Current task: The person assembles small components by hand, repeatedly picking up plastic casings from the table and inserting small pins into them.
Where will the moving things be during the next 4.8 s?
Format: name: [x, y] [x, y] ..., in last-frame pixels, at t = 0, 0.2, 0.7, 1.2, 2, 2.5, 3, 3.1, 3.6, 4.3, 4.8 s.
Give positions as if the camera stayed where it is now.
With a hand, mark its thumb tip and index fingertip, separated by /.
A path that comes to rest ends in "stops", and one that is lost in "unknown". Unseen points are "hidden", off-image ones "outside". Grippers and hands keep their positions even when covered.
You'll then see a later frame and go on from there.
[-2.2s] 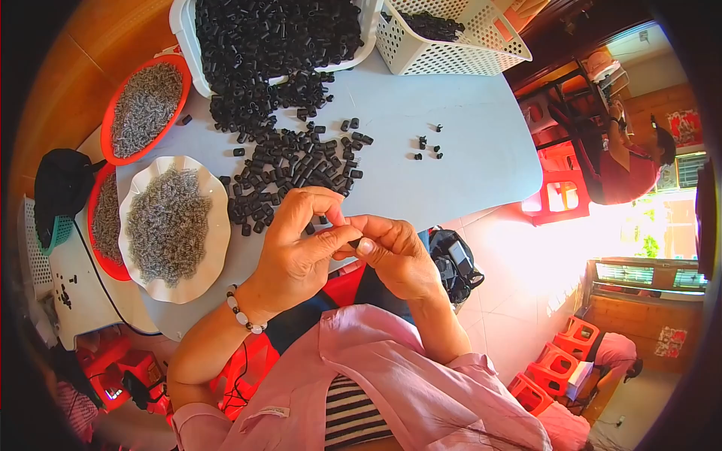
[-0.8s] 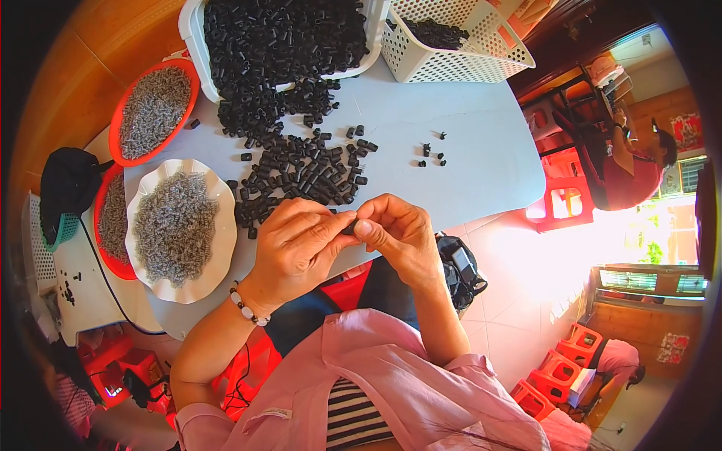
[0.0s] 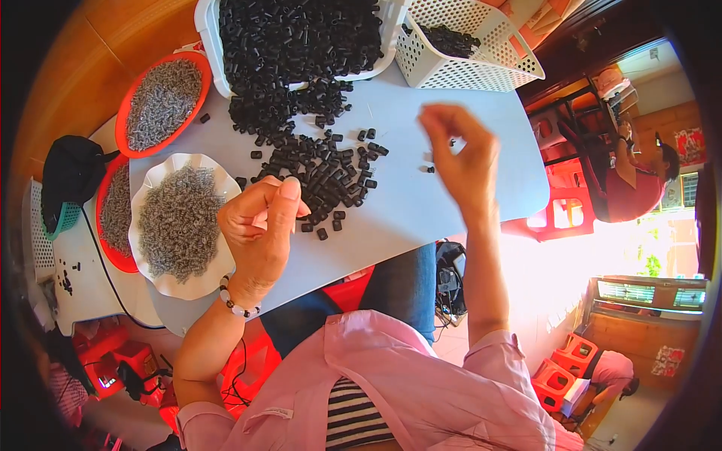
black plastic casing: [370, 184] [370, 184] [377, 186] [361, 219] [346, 205] [354, 216] [360, 227] [361, 230] [357, 229] [344, 198] [351, 204]
left hand: [296, 189]/[300, 212] [318, 192]/[325, 190] [330, 198]/[337, 184] [358, 229]/[361, 206] [347, 214]/[356, 196] [353, 225]/[358, 205] [346, 229]/[365, 215] [348, 231]/[367, 219] [354, 230]/[368, 221] [345, 210]/[352, 187] [348, 215]/[356, 193]
right hand: [425, 120]/[429, 111] [391, 184]/[394, 176] [385, 192]/[386, 181] [370, 223]/[366, 214] [392, 175]/[388, 170] [368, 220]/[370, 205] [372, 232]/[371, 201] [374, 234]/[371, 201] [371, 230]/[373, 200] [340, 129]/[340, 123] [342, 135]/[339, 133]

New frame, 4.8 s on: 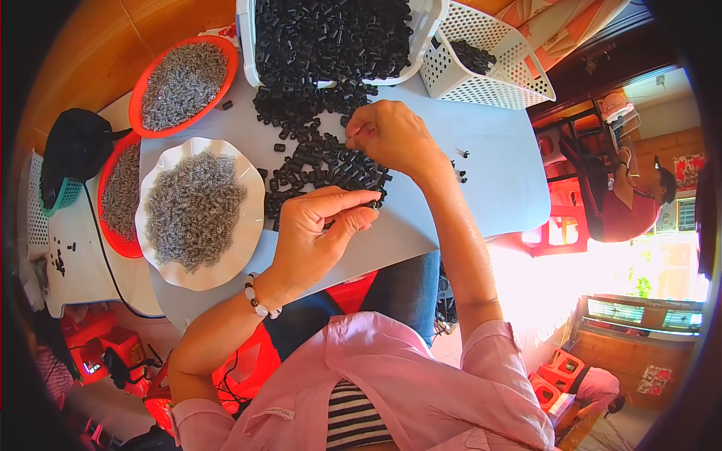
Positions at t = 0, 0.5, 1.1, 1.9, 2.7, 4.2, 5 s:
black plastic casing: [376, 204] [365, 197] [363, 197] [376, 218] [374, 221] [375, 229] [382, 238]
small black plastic pin: hidden [351, 127] [393, 194] [383, 218] [381, 224] [379, 230] hidden
left hand: [369, 215]/[378, 194] [363, 208]/[370, 188] [359, 206]/[367, 184] [359, 216]/[381, 203] [354, 221]/[378, 206] [354, 230]/[381, 215] [359, 239]/[384, 225]
right hand: [361, 136]/[358, 135] [361, 126]/[360, 124] [402, 192]/[392, 186] [391, 222]/[386, 212] [389, 229]/[390, 221] [386, 231]/[388, 226] [390, 238]/[390, 235]

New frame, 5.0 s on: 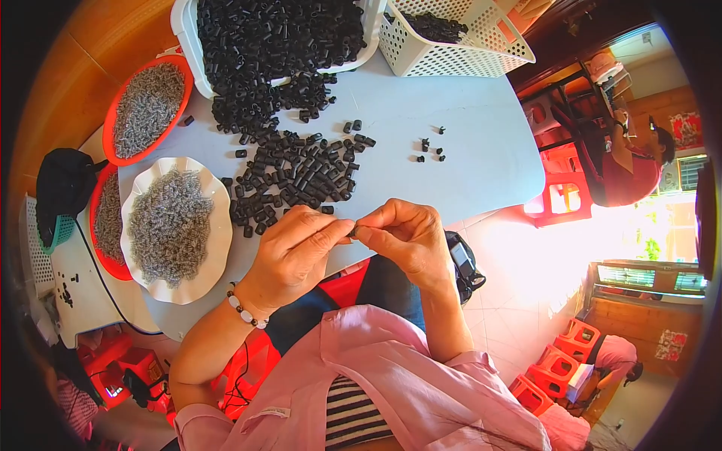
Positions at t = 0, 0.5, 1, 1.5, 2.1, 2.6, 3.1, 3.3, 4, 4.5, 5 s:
black plastic casing: [352, 232] [354, 235] [364, 245] [374, 285] [353, 268] hidden hidden hidden hidden hidden hidden
black plastic casing: hidden hidden hidden hidden hidden hidden hidden hidden [350, 169] [294, 273] [277, 291]
left hand: [331, 236]/[349, 219] [330, 237]/[352, 220] [343, 242]/[363, 229] [352, 286]/[375, 271] [345, 277]/[347, 265] [318, 231]/[323, 221] [299, 229]/[298, 223] [300, 230]/[299, 222] [302, 239]/[300, 231] [302, 281]/[291, 260] [278, 294]/[276, 277]
right hand: [361, 231]/[362, 228] [364, 234]/[364, 226] [367, 243]/[343, 222] [378, 285]/[347, 268] [385, 264]/[360, 257] [355, 196]/[356, 189] [425, 33]/[425, 30] [379, 97]/[376, 95] [358, 175]/[350, 163] [307, 272]/[298, 255] [287, 281]/[275, 262]

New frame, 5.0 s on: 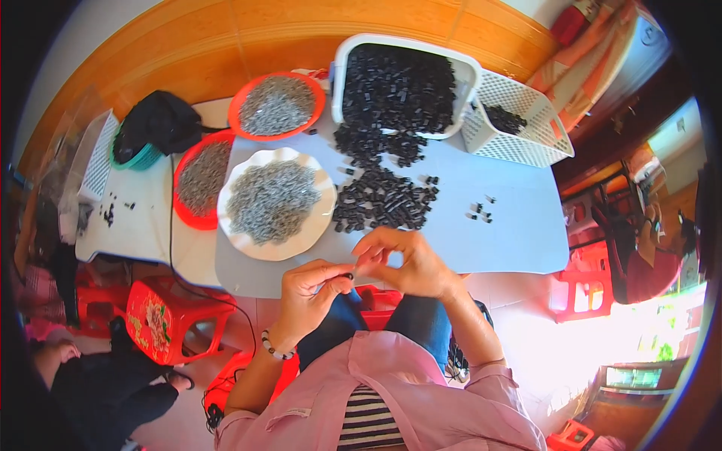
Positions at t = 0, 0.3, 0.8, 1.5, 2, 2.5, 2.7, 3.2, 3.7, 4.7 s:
black plastic casing: [349, 276] hidden hidden hidden hidden hidden hidden hidden hidden [304, 246]
right hand: [364, 267]/[361, 251] [321, 231]/[315, 224] [310, 232]/[308, 228] [305, 226]/[305, 222] [303, 213]/[302, 207] [306, 215]/[304, 211] [301, 211]/[298, 207] [296, 214]/[298, 213] [303, 208]/[305, 215] [322, 246]/[318, 238]

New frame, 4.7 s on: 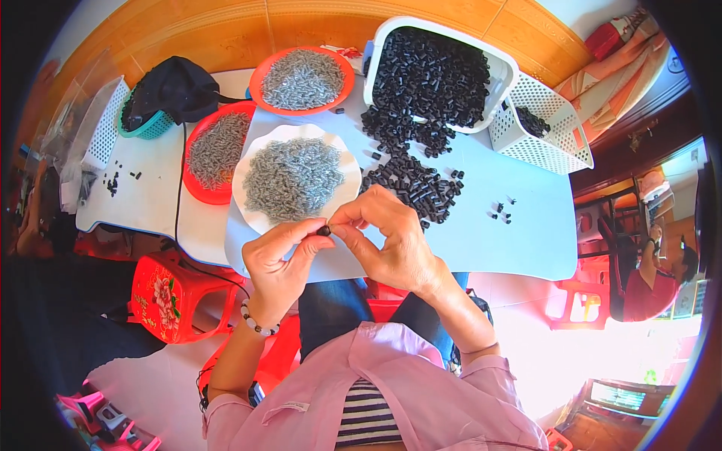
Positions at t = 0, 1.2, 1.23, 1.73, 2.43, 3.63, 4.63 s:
black plastic casing: [324, 231] [390, 249] [390, 249] [388, 254] [406, 258] [429, 287] [431, 307]
small black plastic pin: hidden hidden hidden hidden [419, 251] [433, 286] hidden
left hand: [325, 238]/[321, 219] [390, 256]/[393, 242] [391, 256]/[393, 241] [389, 260]/[390, 248] [405, 265]/[409, 247] [413, 289]/[435, 275] [406, 309]/[436, 294]
right hand: [343, 232]/[340, 223] [422, 165]/[415, 157] [420, 153]/[413, 146] [418, 156]/[415, 153] [426, 254]/[421, 245] [437, 294]/[438, 285] [435, 311]/[428, 284]

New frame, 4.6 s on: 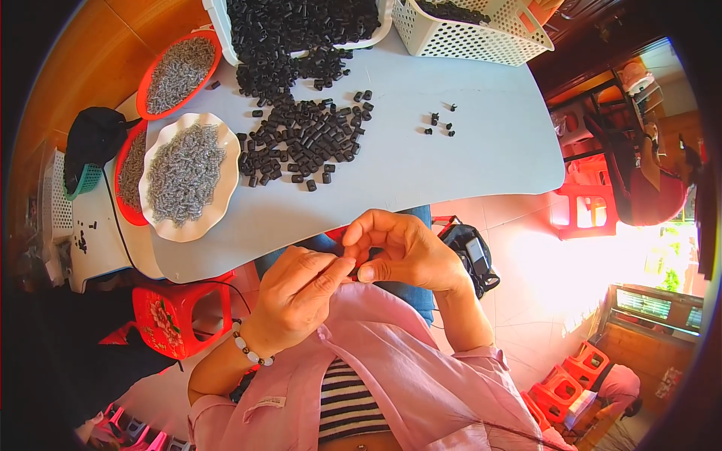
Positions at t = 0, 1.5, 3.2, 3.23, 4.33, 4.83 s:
black plastic casing: [352, 272] [347, 265] [339, 271] [339, 271] [344, 284] [350, 282]
small black plastic pin: hidden [352, 265] [343, 271] [343, 271] hidden [357, 281]
left hand: [326, 278]/[349, 257] [328, 264]/[347, 245] [317, 274]/[338, 260] [319, 272]/[338, 258] [321, 282]/[341, 271] [331, 282]/[347, 269]
right hand: [359, 276]/[343, 244] [362, 265]/[357, 256] [353, 273]/[349, 264] [354, 273]/[349, 263] [355, 282]/[357, 281] [363, 281]/[356, 269]

